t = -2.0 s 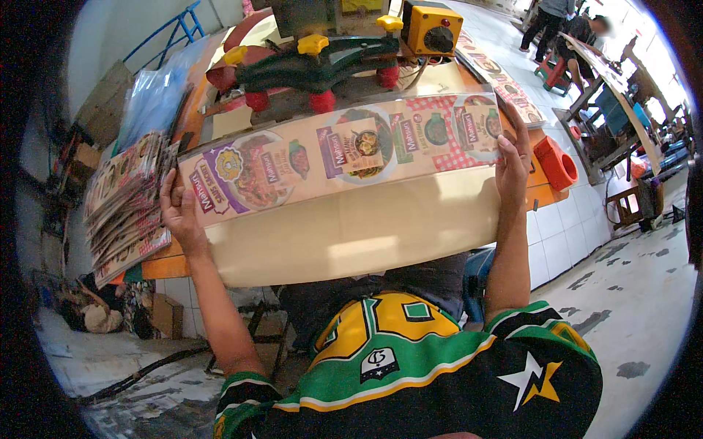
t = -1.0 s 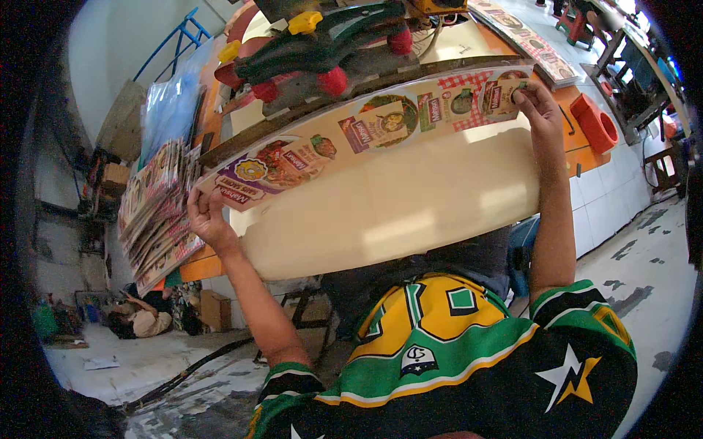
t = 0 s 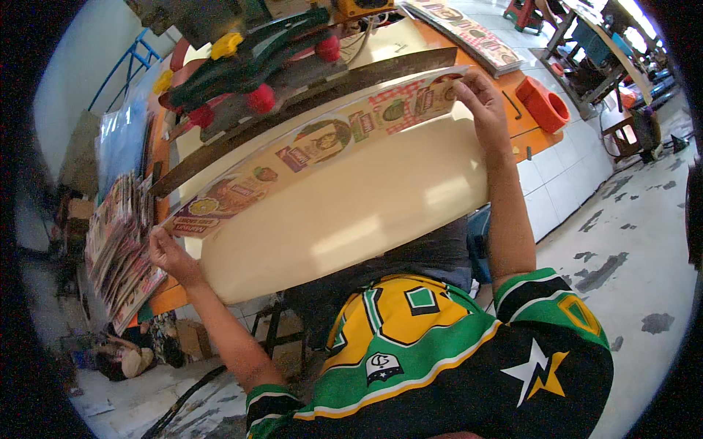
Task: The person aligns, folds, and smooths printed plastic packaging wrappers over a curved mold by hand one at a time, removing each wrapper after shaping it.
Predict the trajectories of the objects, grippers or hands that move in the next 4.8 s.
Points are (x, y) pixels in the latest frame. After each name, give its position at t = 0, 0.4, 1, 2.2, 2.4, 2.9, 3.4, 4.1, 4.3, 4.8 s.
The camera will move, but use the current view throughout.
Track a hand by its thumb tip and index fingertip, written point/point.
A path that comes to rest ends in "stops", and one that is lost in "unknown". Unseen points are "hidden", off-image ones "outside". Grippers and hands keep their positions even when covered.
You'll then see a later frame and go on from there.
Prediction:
long printed plastic sauce wrapper: (311, 146) (305, 149) (306, 150) (333, 142) (329, 153) (308, 161) (308, 159) (305, 153) (308, 153) (294, 163)
left hand: (156, 226)/(171, 229) (156, 228)/(171, 227) (158, 230)/(171, 226) (170, 241)/(186, 233) (166, 255)/(181, 248) (172, 242)/(189, 234) (179, 245)/(192, 237) (150, 243)/(165, 234) (136, 239)/(141, 227) (433, 89)/(423, 67)
right hand: (457, 86)/(452, 79) (459, 85)/(469, 74) (451, 93)/(457, 66) (448, 110)/(459, 79) (446, 107)/(457, 77) (448, 101)/(458, 75) (447, 104)/(458, 74) (444, 95)/(440, 80) (448, 94)/(439, 84) (442, 96)/(428, 90)

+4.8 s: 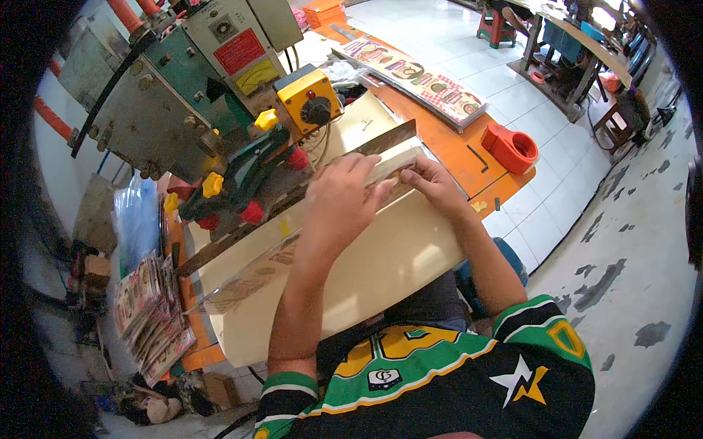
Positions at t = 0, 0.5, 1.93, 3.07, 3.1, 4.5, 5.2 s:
long printed plastic sauce wrapper: (288, 252) (306, 242) (299, 246) (284, 245) (285, 245) (433, 239) (478, 191)
left hand: (386, 182)/(376, 161) (414, 160)/(406, 161) (418, 160)/(416, 161) (411, 152)/(410, 148) (409, 152)/(410, 148) (129, 374)/(128, 369) (127, 385)/(122, 370)
right hand: (405, 174)/(394, 168) (406, 177)/(397, 171) (409, 170)/(403, 158) (406, 168)/(402, 159) (405, 169)/(402, 160) (568, 108)/(557, 116) (576, 120)/(565, 116)

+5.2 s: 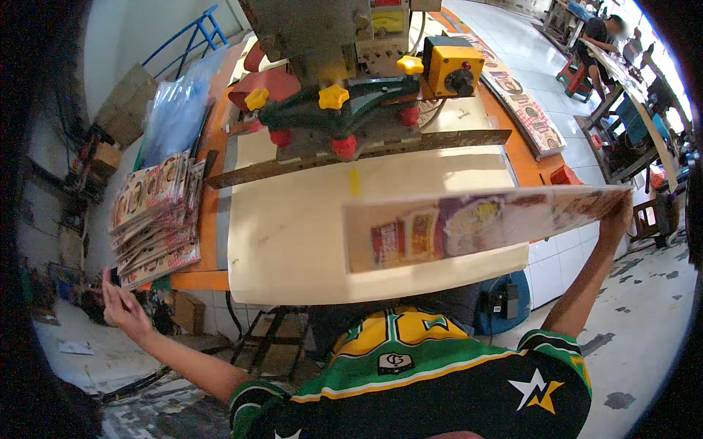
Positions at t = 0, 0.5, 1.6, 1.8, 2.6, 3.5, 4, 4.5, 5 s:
long printed plastic sauce wrapper: (522, 216) (520, 178) (355, 208) (354, 211) (378, 218) stops
left hand: (104, 290)/(103, 270) (185, 382)/(187, 353) (215, 255)/(217, 247) (209, 249)/(212, 244) (239, 225)/(242, 225) (235, 216)/(237, 207) (237, 217)/(240, 214) (219, 221)/(217, 214) (229, 218)/(231, 213)
right hand: (626, 195)/(619, 188) (616, 193)/(606, 186) (492, 182)/(483, 162) (491, 184)/(484, 168) (511, 180)/(494, 167) (510, 177)/(496, 173) (512, 176)/(494, 175) (512, 183)/(499, 179) (516, 180)/(501, 180)

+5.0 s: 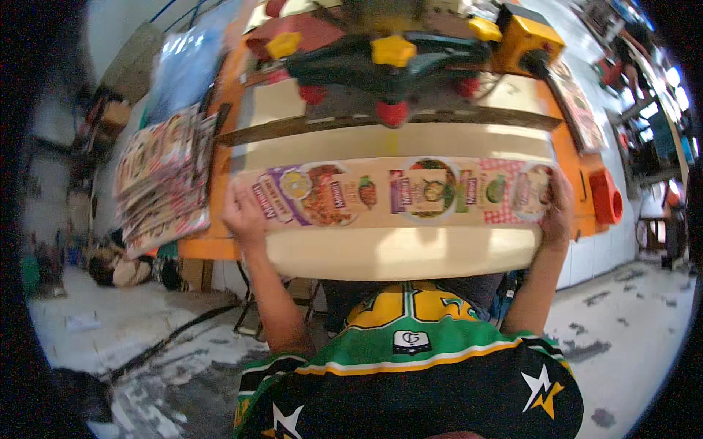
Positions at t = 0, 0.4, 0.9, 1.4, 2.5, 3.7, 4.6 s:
long printed plastic sauce wrapper: (409, 190) (409, 192) (409, 192) (411, 188) (408, 189) (271, 201) (151, 139)
left hand: (239, 183)/(240, 177) (239, 183)/(243, 176) (244, 180)/(250, 175) (245, 180)/(249, 176) (250, 179)/(250, 175) (286, 287)/(283, 207) (124, 154)/(130, 160)
right hand: (557, 170)/(541, 167) (554, 166)/(538, 162) (551, 166)/(535, 162) (548, 165)/(530, 163) (548, 169)/(532, 166) (467, 182)/(444, 174) (461, 195)/(445, 191)

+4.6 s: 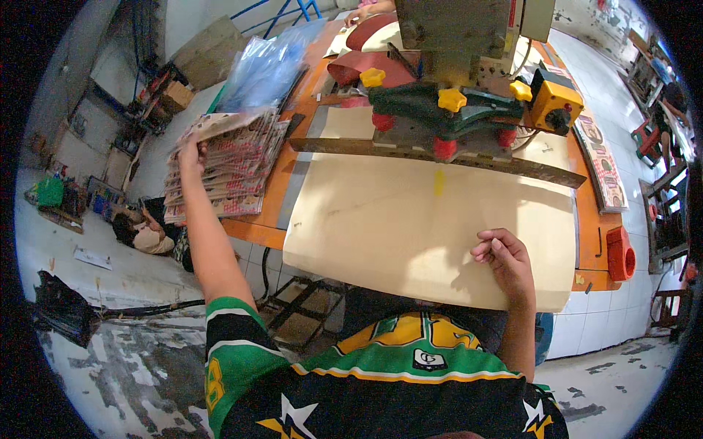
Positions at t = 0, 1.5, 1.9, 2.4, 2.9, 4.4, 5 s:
long printed plastic sauce wrapper: (595, 148) (595, 148) (595, 148) (595, 148) (602, 134) (640, 152) (658, 228)
left hand: (196, 128)/(200, 136) (254, 124)/(243, 118) (269, 169)/(255, 152) (345, 224)/(329, 203) (349, 223)/(340, 204) (351, 224)/(346, 208) (360, 224)/(362, 217)
right hand: (496, 241)/(482, 236) (487, 244)/(473, 237) (572, 249)/(562, 237) (627, 193)/(626, 197) (621, 199)/(626, 204) (667, 214)/(665, 204) (650, 338)/(655, 322)

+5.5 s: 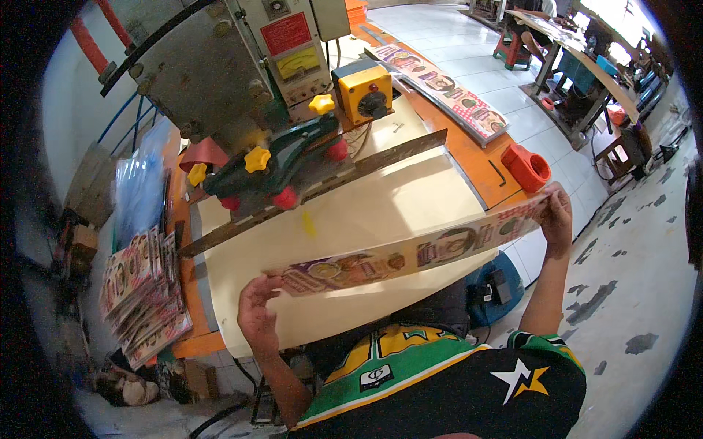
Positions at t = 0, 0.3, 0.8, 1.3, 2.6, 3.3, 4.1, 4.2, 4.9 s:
long printed plastic sauce wrapper: (434, 249) (387, 259) (345, 274) (331, 269) (330, 246) (349, 275) (348, 266) (347, 262) (333, 248)
left hand: (265, 306)/(263, 277) (244, 305)/(236, 295) (212, 312)/(215, 298) (198, 309)/(206, 300) (194, 308)/(201, 302) (207, 302)/(215, 298) (200, 296)/(211, 295) (198, 296)/(209, 294) (187, 301)/(199, 295)
right hand: (555, 194)/(545, 192) (511, 179)/(500, 179) (460, 187)/(443, 187) (440, 174)/(427, 173) (444, 193)/(435, 185) (453, 198)/(432, 192) (452, 190)/(440, 184) (454, 189)/(441, 181) (457, 182)/(450, 180)

